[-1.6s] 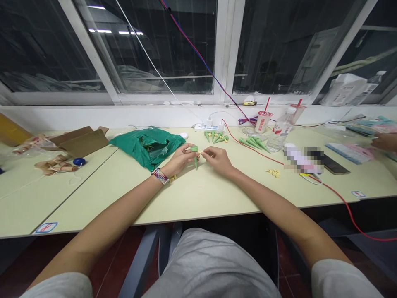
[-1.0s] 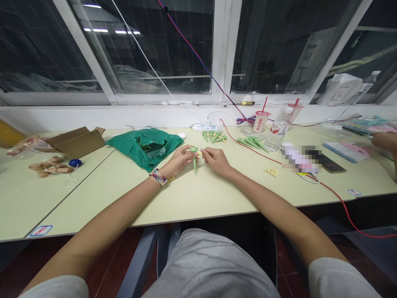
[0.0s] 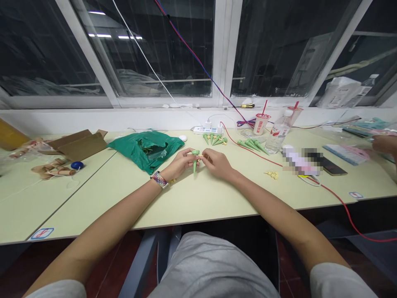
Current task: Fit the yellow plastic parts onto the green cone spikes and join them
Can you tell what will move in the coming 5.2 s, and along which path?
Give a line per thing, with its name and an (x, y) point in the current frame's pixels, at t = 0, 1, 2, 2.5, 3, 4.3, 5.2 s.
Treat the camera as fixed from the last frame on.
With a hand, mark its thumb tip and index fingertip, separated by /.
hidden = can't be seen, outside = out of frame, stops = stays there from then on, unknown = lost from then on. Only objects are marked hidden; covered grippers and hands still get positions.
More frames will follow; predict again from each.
green cone spike: (195, 160) (195, 161) (196, 159) (198, 158) (200, 159) (203, 163) (201, 163)
yellow plastic valve: (200, 157) (200, 159) (200, 157) (202, 158) (203, 158) (205, 160) (205, 165)
left hand: (200, 157)/(197, 155) (201, 159)/(198, 158) (201, 158)/(198, 154) (199, 153)/(198, 152) (200, 155)/(198, 157) (201, 157)/(202, 160) (203, 161)/(204, 163)
right hand: (201, 156)/(204, 160) (200, 158)/(203, 162) (201, 155)/(205, 163) (202, 153)/(204, 155) (200, 156)/(204, 154) (199, 160)/(204, 159) (206, 164)/(202, 158)

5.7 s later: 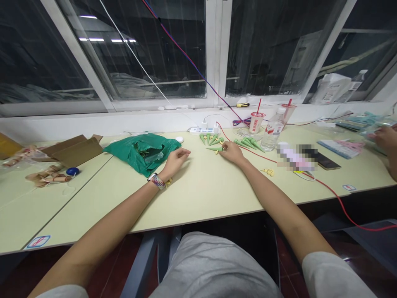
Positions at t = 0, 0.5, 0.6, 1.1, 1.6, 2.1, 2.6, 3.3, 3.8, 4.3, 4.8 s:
green cone spike: hidden hidden hidden hidden hidden (253, 138) (194, 155) (171, 149) (171, 149) (175, 146) (185, 150)
yellow plastic pin: hidden hidden hidden hidden hidden hidden hidden hidden (178, 173) (194, 167) (199, 155)
left hand: (190, 155)/(191, 154) (188, 153)/(190, 153) (188, 153)/(190, 153) (188, 154)/(190, 154) (188, 154)/(190, 153) (189, 153)/(190, 153) (193, 150)/(193, 150) (168, 141)/(173, 140) (168, 142)/(173, 141) (176, 142)/(174, 141) (186, 149)/(187, 141)
right hand: (220, 153)/(222, 149) (223, 150)/(223, 144) (223, 150)/(222, 145) (226, 148)/(225, 142) (252, 145)/(254, 139) (250, 142)/(252, 135) (192, 157)/(195, 149) (180, 184)/(173, 181) (182, 183)/(176, 180) (199, 166)/(196, 168) (200, 156)/(198, 155)

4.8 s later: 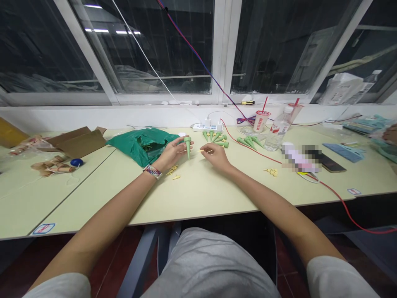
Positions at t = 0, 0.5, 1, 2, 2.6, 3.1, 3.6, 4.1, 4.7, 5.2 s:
green cone spike: (188, 146) (193, 154) (195, 153) (196, 154) (197, 156) (197, 157) (198, 158) (198, 152) (199, 153) (195, 152)
left hand: (189, 145)/(190, 137) (197, 149)/(199, 141) (197, 150)/(198, 144) (197, 152)/(196, 145) (198, 156)/(196, 148) (199, 156)/(198, 149) (200, 157)/(199, 150) (199, 151)/(197, 145) (200, 152)/(197, 148) (198, 150)/(196, 145)
right hand: (203, 152)/(201, 151) (202, 151)/(200, 150) (201, 151)/(200, 152) (202, 152)/(202, 153) (198, 155)/(202, 154) (198, 156)/(202, 155) (199, 157)/(203, 156) (200, 151)/(203, 149) (201, 152)/(203, 149) (214, 155)/(213, 149)

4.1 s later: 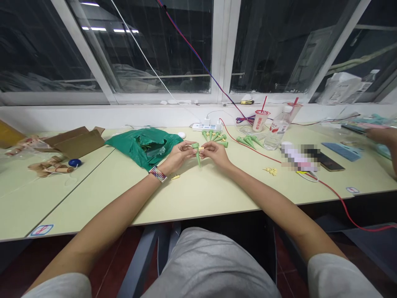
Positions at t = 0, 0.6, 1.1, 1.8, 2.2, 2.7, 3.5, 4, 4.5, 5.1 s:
yellow plastic valve: hidden hidden (268, 169) (265, 167) (216, 152) (208, 152) (204, 154) (203, 155) stops
right hand: (199, 151)/(202, 149) (200, 152)/(202, 149) (213, 155)/(212, 149) (268, 167)/(265, 168) (218, 153)/(217, 154) (208, 153)/(206, 154) (205, 155)/(204, 155) (205, 150)/(205, 160) (204, 155)/(204, 155) (204, 154)/(205, 154)

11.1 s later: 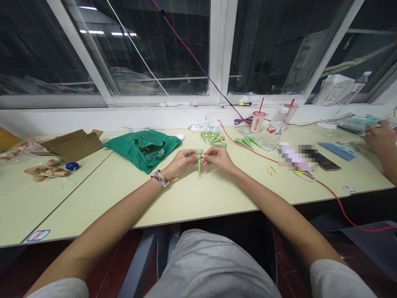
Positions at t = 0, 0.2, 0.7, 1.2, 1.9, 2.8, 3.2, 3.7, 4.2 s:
green cone spike: (199, 160) (200, 161) (203, 157) (221, 151) stops
green cone spike: hidden hidden hidden hidden hidden hidden (246, 139) (235, 134) (195, 152)
left hand: (202, 157)/(202, 157) (203, 156)/(204, 157) (199, 154)/(201, 151) (189, 150)/(191, 149) (190, 151)/(192, 150) (191, 151)/(192, 151) (192, 152)/(193, 151) (193, 151)/(193, 150) (195, 148)/(194, 149)
right hand: (200, 157)/(205, 157) (203, 154)/(206, 154) (210, 160)/(209, 156) (222, 156)/(224, 152) (220, 153)/(222, 149) (243, 143)/(241, 141) (245, 145)/(242, 142) (240, 139)/(238, 134) (197, 157)/(196, 155)

